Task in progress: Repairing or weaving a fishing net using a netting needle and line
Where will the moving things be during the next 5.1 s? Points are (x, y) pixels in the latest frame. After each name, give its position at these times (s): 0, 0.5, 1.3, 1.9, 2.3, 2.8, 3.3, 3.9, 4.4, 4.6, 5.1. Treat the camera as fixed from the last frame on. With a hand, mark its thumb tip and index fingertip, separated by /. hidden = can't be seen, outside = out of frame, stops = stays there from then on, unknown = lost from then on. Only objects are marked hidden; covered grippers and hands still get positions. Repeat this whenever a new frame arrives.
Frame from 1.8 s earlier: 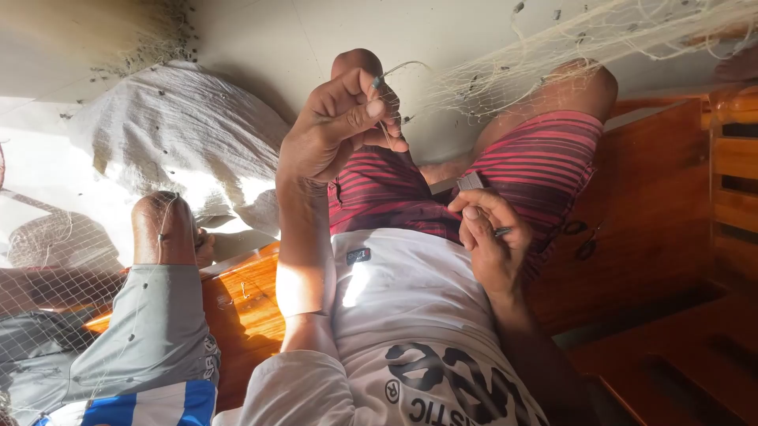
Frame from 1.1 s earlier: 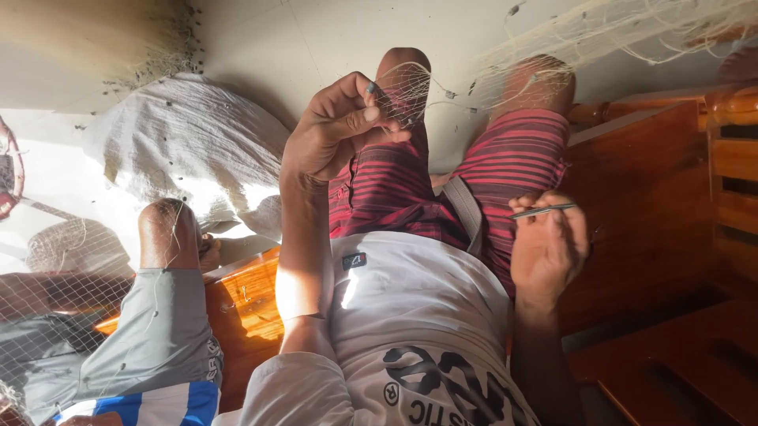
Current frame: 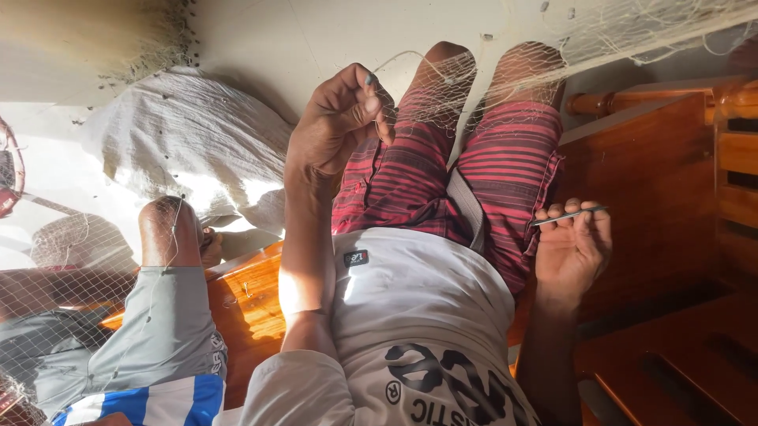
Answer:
pale fishing net with small weights: (557, 57) (551, 51) (569, 61) (567, 84) (569, 82) (565, 75) (568, 81) (559, 89) (548, 102) stops
thin metal netting needle: (566, 215) (567, 213) (465, 227) (469, 192) (469, 192) (469, 192) (469, 192) hidden hidden hidden hidden
black-handled scissors: (583, 235) (583, 235) (583, 235) (583, 235) (582, 233) (580, 236) (434, 270) (411, 256) (377, 224) (371, 224) (360, 221)
left hand: (378, 99)/(372, 92) (372, 93)/(368, 87) (386, 142)/(375, 112) (389, 164)/(384, 138) (393, 158)/(385, 137) (388, 155)/(376, 133) (392, 164)/(386, 142) (389, 168)/(381, 145) (383, 175)/(378, 154) stops
right hand: (583, 216)/(586, 208) (594, 215)/(597, 208) (500, 239)/(499, 220) (579, 238)/(585, 229) (581, 237)/(589, 240) (581, 242)/(594, 238) (499, 261)/(475, 213) (458, 242)/(438, 202) (445, 218)/(432, 180) (438, 220)/(429, 179) (429, 211)/(422, 173)

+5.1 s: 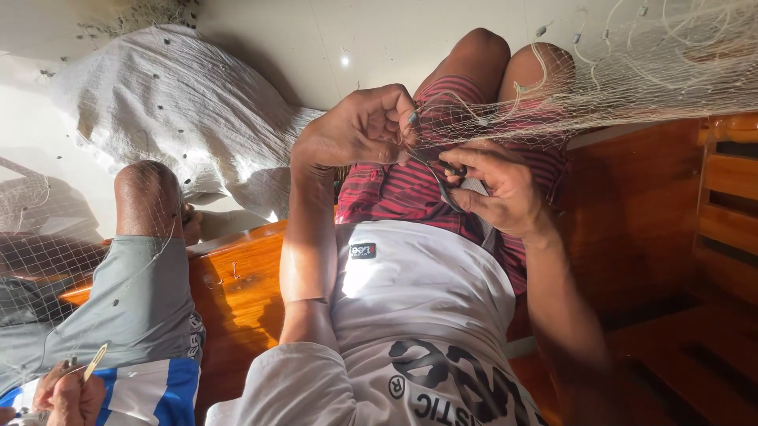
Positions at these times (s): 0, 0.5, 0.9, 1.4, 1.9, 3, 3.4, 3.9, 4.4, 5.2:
pale fishing net with small weights: (586, 95) (582, 103) (588, 90) (609, 83) (648, 60) (666, 38) (666, 27) (669, 19) (678, 20) (718, 42)
black-handled scissors: (438, 176) (435, 175) (447, 183) (478, 193) (602, 192) (572, 249) stops
left hand: (407, 156)/(405, 133) (406, 159)/(404, 138) (409, 155)/(414, 134) (427, 128)/(431, 119) (382, 41)/(395, 40) (403, 65)/(407, 73) (396, 61)/(404, 74) (397, 56)/(402, 59) (410, 44)/(412, 61) (407, 61)/(417, 60)
right hand: (449, 195)/(445, 155) (440, 195)/(440, 161) (453, 200)/(449, 168) (478, 215)/(475, 174) (584, 205)/(611, 192) (405, 118)/(410, 93) (414, 130)/(404, 126) (643, 312)/(645, 308) outside (609, 278)/(625, 273)

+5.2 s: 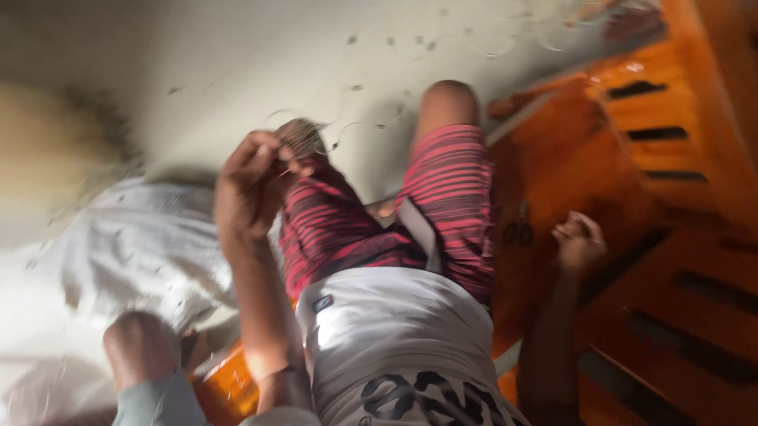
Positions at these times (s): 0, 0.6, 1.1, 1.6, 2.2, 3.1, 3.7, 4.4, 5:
pale fishing net with small weights: (474, 35) outside outside (438, 20) (408, 50) (401, 66) (400, 88) (402, 101) (436, 53)
black-handled scissors: (519, 228) (532, 223) (530, 225) (427, 234) (319, 204) (321, 200) (306, 204) (298, 204) (523, 178)
left hand: (265, 146)/(274, 142) (286, 122)/(295, 117) (266, 109)/(279, 105) (264, 151)/(276, 147) (257, 166)/(271, 162) (263, 173)/(278, 172) (262, 177)/(281, 179) (266, 184)/(285, 186) (259, 152)/(266, 149)
right hand: (569, 226)/(578, 216) (516, 231)/(531, 226) (524, 220)/(539, 218) (452, 231)/(432, 198) (358, 200)/(331, 184) (358, 197)/(326, 181) (353, 203)/(331, 194) (349, 207)/(338, 199) (532, 191)/(537, 174)

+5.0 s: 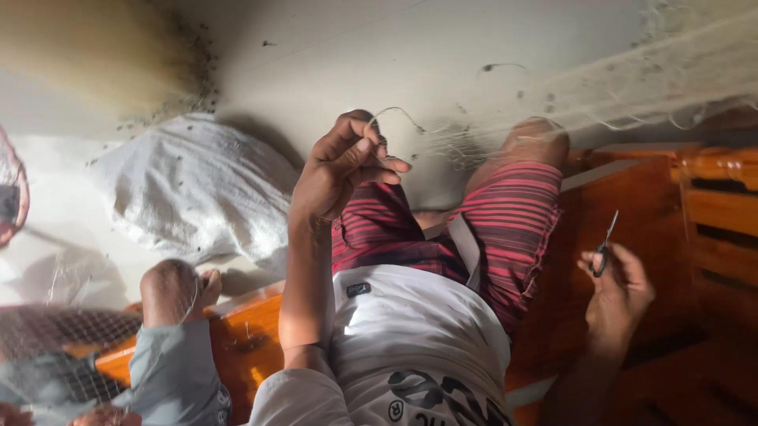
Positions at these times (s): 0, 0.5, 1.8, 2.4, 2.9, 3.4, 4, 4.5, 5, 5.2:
pale fishing net with small weights: (586, 101) (668, 78) (663, 32) (685, 44) (733, 53) outside outside (751, 38) (740, 72) outside
black-handled scissors: (604, 246) (555, 297) (554, 282) stops
left hand: (367, 137)/(375, 137) (417, 113)/(423, 114) (377, 108)/(381, 106) (437, 158)/(440, 149) (396, 136)/(388, 129) (383, 139)/(377, 131) (372, 138)/(362, 145) (373, 143)/(361, 138) (374, 134)/(364, 127) (370, 125)/(359, 117)
right hand: (600, 259)/(611, 244) (546, 297)/(554, 301) (456, 169)/(451, 178) (435, 157)/(441, 147) (487, 165)/(487, 159) (512, 179)/(509, 174) (515, 177)/(514, 174) (510, 174)/(508, 171) (507, 179)/(506, 175) (501, 178)/(505, 177)

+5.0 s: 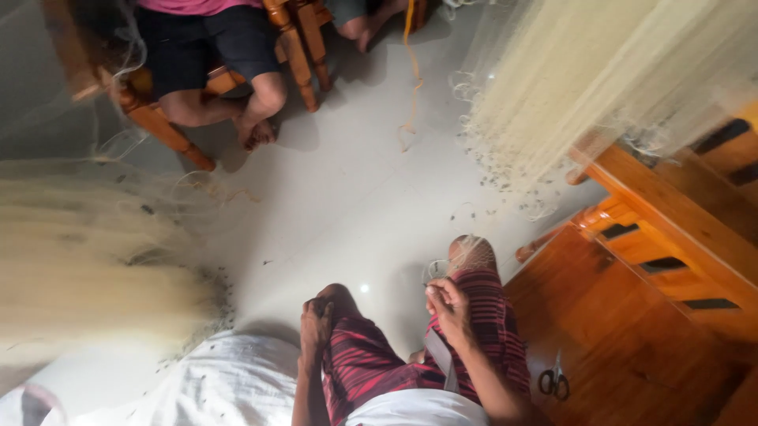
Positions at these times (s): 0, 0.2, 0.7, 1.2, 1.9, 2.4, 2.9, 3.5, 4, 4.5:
pale fishing net with small weights: (509, 166) (527, 156) (515, 158) (468, 167) (413, 171) (406, 176) (416, 190) (436, 184) (396, 200) (376, 215)
black-handled scissors: (554, 377) (554, 377) (554, 377) (554, 377) (554, 377) (554, 377) (554, 377) (554, 377) (549, 338) (489, 292)
left hand: (330, 304)/(324, 301) (323, 298)/(316, 296) (327, 298)/(322, 302) (353, 295)/(351, 293) (306, 289)/(308, 286) (313, 296)/(304, 292) (317, 304)/(309, 286) (312, 304)/(306, 275) (308, 298)/(300, 273) (298, 298)/(292, 274)
right hand: (426, 292)/(425, 289) (421, 294)/(423, 292) (405, 286)/(405, 286) (360, 303)/(361, 293) (333, 282)/(332, 290) (329, 288)/(326, 292) (381, 290)/(376, 279) (576, 358)/(582, 352) (546, 349)/(559, 348) (522, 318)/(514, 303)

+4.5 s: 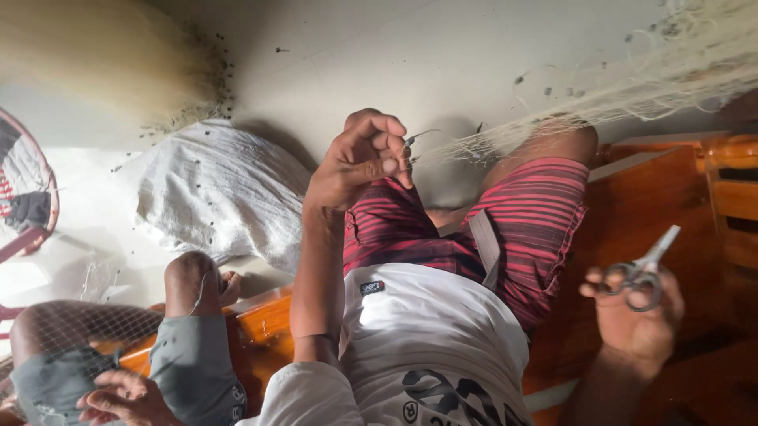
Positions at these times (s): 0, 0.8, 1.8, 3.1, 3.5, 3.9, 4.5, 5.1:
pale fishing net with small weights: (586, 104) (562, 108) (550, 119) (555, 128) (557, 137) (556, 134) (557, 134) (574, 124)
black-handled scissors: (643, 270) (409, 222) (414, 225) (415, 225) (413, 223) (410, 221) (414, 224) (488, 247)
left hand: (395, 166)/(400, 129) (373, 173)/(373, 146) (380, 187)/(376, 144) (389, 188)/(387, 146) (389, 193)/(388, 149) (390, 191)/(385, 149) (396, 190)/(392, 147) (391, 165)/(391, 130)
right hand: (637, 301)/(641, 283) (433, 245)/(397, 215) (440, 252)/(403, 219) (438, 250)/(404, 217) (437, 248)/(403, 216) (430, 247)/(402, 216) (424, 242)/(407, 221) (492, 293)/(492, 265)

